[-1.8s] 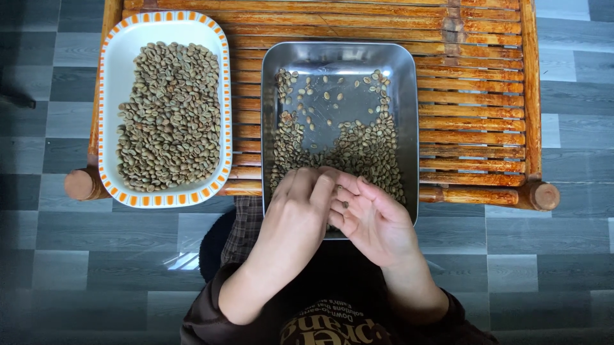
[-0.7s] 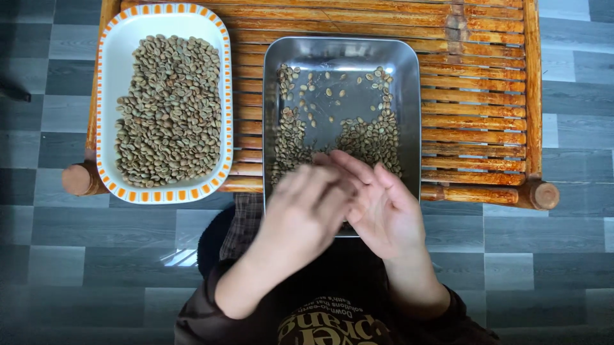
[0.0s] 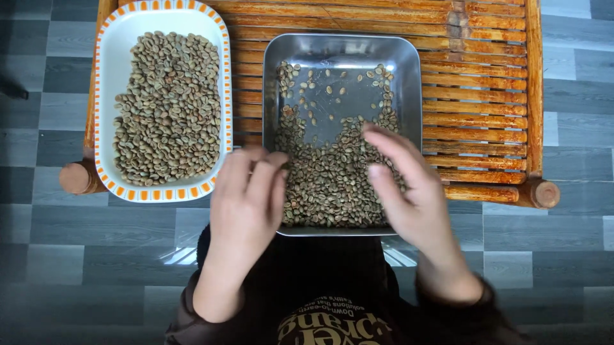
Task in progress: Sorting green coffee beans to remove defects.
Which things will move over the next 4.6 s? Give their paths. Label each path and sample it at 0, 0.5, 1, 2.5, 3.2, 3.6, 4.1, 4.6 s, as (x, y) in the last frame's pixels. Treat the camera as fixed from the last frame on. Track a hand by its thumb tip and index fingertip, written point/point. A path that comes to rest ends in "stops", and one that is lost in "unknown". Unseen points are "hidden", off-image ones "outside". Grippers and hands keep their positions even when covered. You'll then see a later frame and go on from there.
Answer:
small bunch of green coffee beans: hidden hidden (368, 180) hidden (351, 186) (358, 195) hidden hidden
left hand: (279, 167)/(284, 158) (283, 173)/(281, 167) (334, 182)/(337, 176) (347, 189)/(350, 183) (286, 177)/(286, 169) (343, 208)/(354, 182) (336, 208)/(343, 185) (218, 159)/(192, 139)
right hand: (373, 166)/(364, 130) (343, 176)/(324, 177) (386, 174)/(356, 147) (374, 174)/(334, 157) (391, 165)/(343, 154) (389, 170)/(338, 156) (357, 203)/(345, 153) (362, 193)/(354, 148)

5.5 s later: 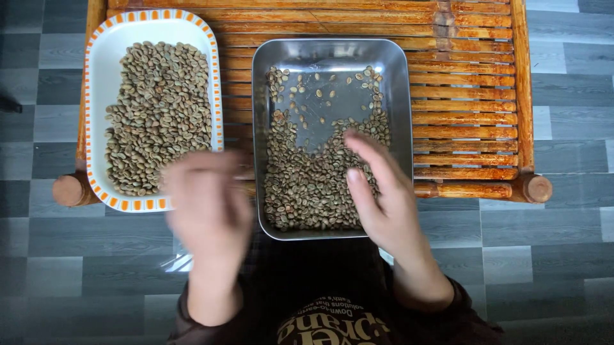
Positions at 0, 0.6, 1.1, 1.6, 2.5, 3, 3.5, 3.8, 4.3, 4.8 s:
small bunch of green coffee beans: hidden hidden (328, 174) (330, 186) (336, 174) (338, 186) (337, 185) (337, 185) (333, 190) (329, 195)
left hand: (225, 179)/(233, 161) (258, 169)/(250, 159) (321, 187)/(319, 178) (323, 182)/(332, 178) (209, 166)/(216, 163) (331, 197)/(334, 172) (329, 190)/(341, 181) (286, 188)/(291, 191) (328, 206)/(332, 187) (329, 195)/(332, 185)
right hand: (348, 171)/(346, 139) (333, 181)/(314, 170) (337, 172)/(327, 162) (335, 186)/(325, 166) (347, 181)/(339, 150) (339, 190)/(331, 167) (338, 187)/(332, 166) (343, 183)/(339, 166) (331, 199)/(325, 185) (332, 189)/(328, 173)

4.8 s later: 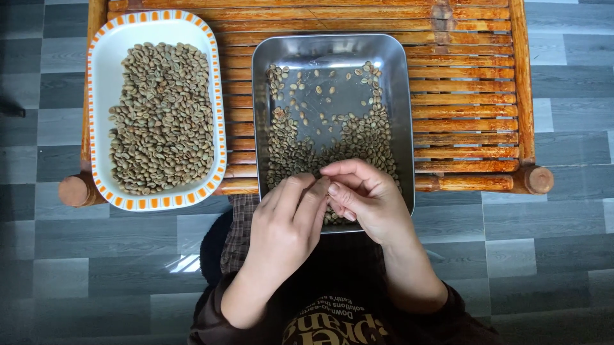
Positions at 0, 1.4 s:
small bunch of green coffee beans: (328, 193) (345, 176)
left hand: (327, 193)/(329, 182) (264, 170)/(259, 164)
right hand: (331, 187)/(326, 171) (350, 171)/(344, 145)

